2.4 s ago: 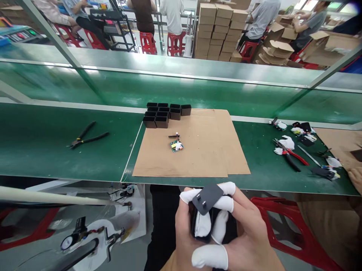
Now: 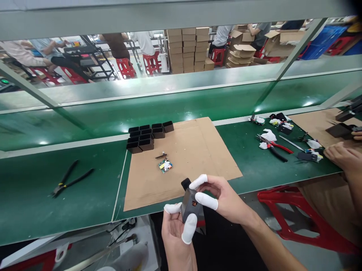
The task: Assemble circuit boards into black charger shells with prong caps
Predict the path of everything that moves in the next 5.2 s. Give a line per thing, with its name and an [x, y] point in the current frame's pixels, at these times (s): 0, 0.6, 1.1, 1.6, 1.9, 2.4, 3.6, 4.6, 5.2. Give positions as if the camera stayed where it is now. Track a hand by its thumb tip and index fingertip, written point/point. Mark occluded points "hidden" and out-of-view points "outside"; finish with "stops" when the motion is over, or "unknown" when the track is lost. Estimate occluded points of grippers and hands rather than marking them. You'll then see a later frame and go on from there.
black charger shell: [191, 205] [197, 215] [193, 217] [189, 207] [193, 224] outside [219, 221] [200, 172] [197, 177]
white-padded circuit board with prong cap: hidden [195, 191] [197, 217] [191, 212] [195, 228] outside [218, 203] [202, 166] [198, 171]
left hand: [191, 209]/[180, 207] [204, 223]/[180, 203] [196, 223]/[181, 209] [195, 219]/[177, 200] [204, 236]/[180, 216] outside [220, 216]/[212, 217] [187, 184]/[185, 186] [185, 184]/[186, 187]
right hand: [193, 196]/[192, 190] [214, 231]/[209, 197] [210, 227]/[219, 201] [210, 221]/[214, 226] [216, 231]/[221, 246] unknown

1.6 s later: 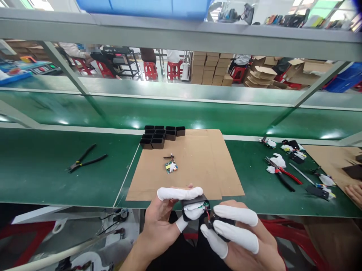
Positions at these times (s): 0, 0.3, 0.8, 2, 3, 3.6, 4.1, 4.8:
black charger shell: [194, 207] [198, 221] outside [217, 229] [205, 180] [202, 184] [200, 188] [212, 197]
white-padded circuit board with prong cap: [196, 211] [199, 225] outside [220, 211] [208, 174] [203, 178] [203, 178] [207, 184]
left hand: [197, 220]/[185, 198] [205, 236]/[188, 210] outside [219, 225]/[211, 224] [191, 187]/[188, 189] stops
right hand: [212, 224]/[219, 225] [217, 233]/[222, 244] outside [220, 232]/[220, 220] [208, 189]/[204, 182] [206, 193]/[202, 186] [205, 191]/[205, 184] [219, 199]/[214, 192]

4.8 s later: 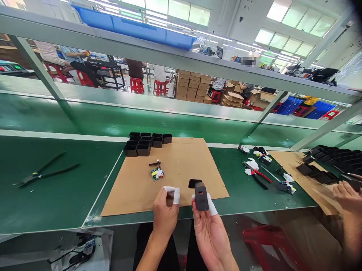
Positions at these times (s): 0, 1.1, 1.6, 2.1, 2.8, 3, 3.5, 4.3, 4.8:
black charger shell: [201, 197] [193, 193] [192, 192] [206, 198] [199, 185] [189, 174] [186, 167] [184, 180] [183, 179]
white-padded circuit board with prong cap: [195, 184] [193, 186] [192, 185] [198, 186] [207, 179] [196, 168] [194, 169] [194, 179] [193, 178]
left hand: [177, 190]/[177, 195] [178, 190]/[178, 196] [177, 191]/[177, 197] [179, 191]/[179, 197] [198, 186]/[191, 181] [196, 177]/[184, 171] [189, 167]/[181, 163] [187, 180]/[177, 176] [185, 178]/[176, 176]
right hand: [208, 197]/[202, 193] [194, 198]/[192, 190] [192, 200]/[193, 191] [210, 200]/[207, 196] [207, 185]/[204, 186] [206, 185]/[203, 188] [205, 188]/[203, 193] [197, 179]/[195, 178] [196, 177]/[194, 178]

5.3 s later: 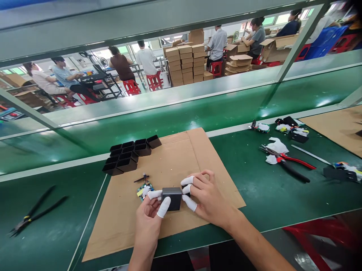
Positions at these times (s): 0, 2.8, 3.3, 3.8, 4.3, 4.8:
black charger shell: [171, 199] outside [170, 219] [155, 203] [170, 200] [164, 203]
white-padded circuit board with prong cap: [185, 194] [188, 254] [180, 211] [186, 189] [179, 188] [175, 194]
red and black pliers: [286, 161] outside [211, 228] [220, 192] [204, 186] [217, 188]
left hand: [171, 199]/[164, 193] outside [169, 221]/[176, 201] [163, 203]/[159, 202] [179, 198]/[176, 189] [174, 201]/[170, 194]
right hand: [187, 194]/[184, 196] outside [214, 237]/[207, 230] [222, 200]/[216, 199] [205, 192]/[221, 195] [215, 208]/[236, 212]

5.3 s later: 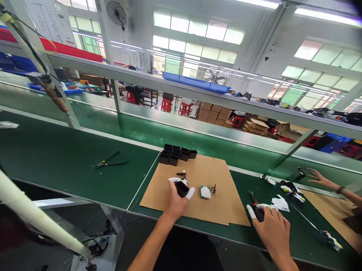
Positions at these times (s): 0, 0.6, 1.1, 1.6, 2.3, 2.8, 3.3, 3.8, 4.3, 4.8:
black charger shell: [182, 188] [163, 180] [155, 176] [172, 181] [184, 189] [195, 179] [205, 170] [209, 171] [213, 172] [211, 170]
white-padded circuit board with prong cap: [206, 193] [206, 193] [206, 193] [208, 188] [208, 180] [217, 173] stops
circuit board with yellow part and prong cap: [184, 181] [181, 181] [172, 175] [163, 173] stops
green circuit board with white paste and prong cap: [270, 181] [270, 181] [270, 181] [270, 181] [270, 181] [271, 175] [237, 167] [218, 173] [218, 176] [221, 177]
left hand: [191, 186]/[181, 181] [173, 182]/[165, 175] [162, 174]/[153, 168] [181, 181]/[174, 172] [196, 188]/[185, 179] unknown
right hand: [255, 212]/[257, 210] [180, 181]/[183, 179] [171, 177]/[172, 173] [208, 189]/[211, 192] [209, 188]/[211, 179] [268, 167]/[272, 166] [247, 158]/[234, 159] [222, 166]/[220, 165] [221, 166]/[218, 167] [228, 166]/[222, 165]

